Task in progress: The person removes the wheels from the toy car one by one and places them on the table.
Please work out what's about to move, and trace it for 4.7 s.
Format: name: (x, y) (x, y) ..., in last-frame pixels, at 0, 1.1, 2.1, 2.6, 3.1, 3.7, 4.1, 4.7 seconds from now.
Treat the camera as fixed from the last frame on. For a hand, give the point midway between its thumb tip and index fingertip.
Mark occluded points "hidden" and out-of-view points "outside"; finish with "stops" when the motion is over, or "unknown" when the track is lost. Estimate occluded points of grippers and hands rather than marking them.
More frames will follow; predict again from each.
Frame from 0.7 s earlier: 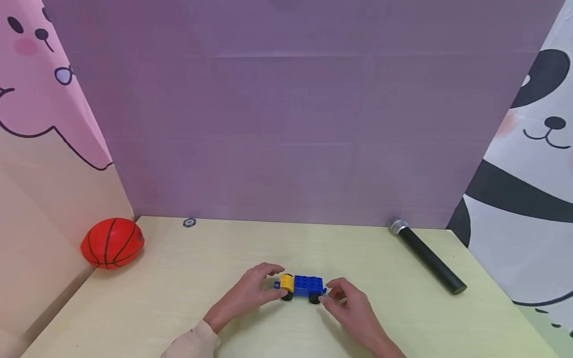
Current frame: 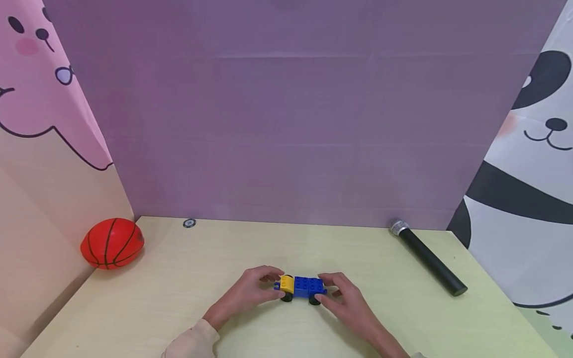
black toy wheel: (314, 300) (319, 296) (315, 300) hidden hidden (320, 275) (319, 274) (320, 279)
black toy wheel: (286, 297) (288, 293) (283, 313) (293, 310) (309, 314) (317, 312) (314, 313) (314, 318)
black toy wheel: (289, 275) (291, 269) (277, 286) (277, 289) (283, 299) (291, 312) (289, 312) (289, 317)
left hand: (295, 280) (298, 275) (312, 276) (309, 265) (314, 269) (314, 271) (312, 270) (319, 276)
right hand: (326, 282) (330, 278) (324, 280) (330, 269) (328, 268) (326, 268) (325, 270) (324, 276)

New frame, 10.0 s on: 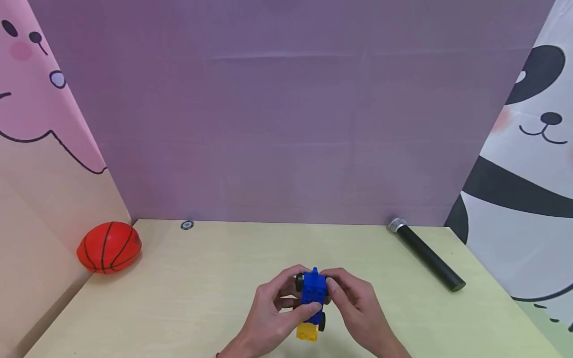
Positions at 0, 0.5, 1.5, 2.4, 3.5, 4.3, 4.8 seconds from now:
blue and yellow toy car: (312, 303) (299, 285) (294, 287) (296, 286) (298, 288) (302, 280) (303, 285)
black toy wheel: (329, 288) (346, 272) (345, 281) stops
black toy wheel: (322, 321) (312, 302) (309, 304) (310, 303) (311, 306) (314, 295) (317, 300)
black toy wheel: hidden (285, 307) (283, 307) (284, 306) (285, 307) (289, 290) hidden
left hand: (326, 282) (309, 264) (304, 263) (306, 262) (309, 261) (317, 274) (317, 281)
right hand: (332, 275) (339, 263) (347, 277) (348, 277) (319, 293) (319, 291) (323, 296)

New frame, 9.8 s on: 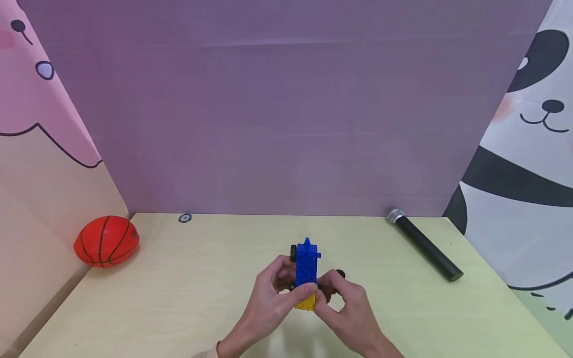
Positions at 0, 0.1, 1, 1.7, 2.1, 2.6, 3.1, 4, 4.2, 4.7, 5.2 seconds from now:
blue and yellow toy car: (306, 274) (306, 274) (305, 271) (309, 273) (308, 274) (295, 270) (291, 267) stops
black toy wheel: (320, 288) (319, 288) (317, 288) (322, 286) (321, 287) (329, 287) (335, 278) (364, 271) (361, 273) (357, 275) (357, 275)
black toy wheel: (292, 286) (292, 286) (291, 284) (294, 286) (293, 286) (281, 281) (278, 278) hidden hidden hidden hidden
left hand: (320, 271) (320, 271) (318, 267) (322, 272) (320, 272) (309, 266) (305, 263) stops
right hand: (325, 287) (325, 286) (325, 274) (324, 281) (325, 283) (332, 281) (341, 274) (369, 268) (367, 270) (363, 272) (362, 265)

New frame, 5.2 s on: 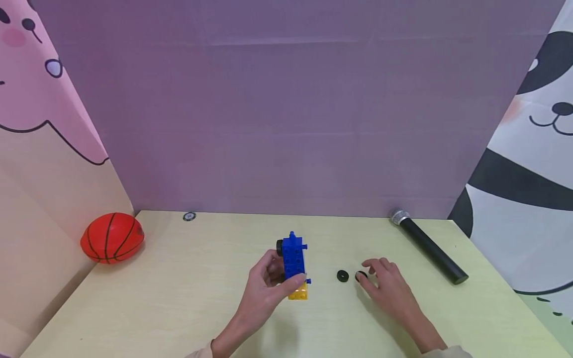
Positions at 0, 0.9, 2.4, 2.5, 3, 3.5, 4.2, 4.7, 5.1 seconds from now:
blue and yellow toy car: (295, 266) (302, 276) (304, 296) (304, 296) (307, 298) (309, 299) stops
black toy wheel: hidden (316, 295) (317, 274) (318, 274) (322, 276) (323, 280) (324, 277) stops
left hand: (308, 260) (309, 264) (316, 273) (316, 275) (319, 276) (320, 276) stops
right hand: (366, 267) (330, 278) (322, 267) (322, 268) (325, 273) (330, 269) (328, 272) (329, 272) (334, 266)

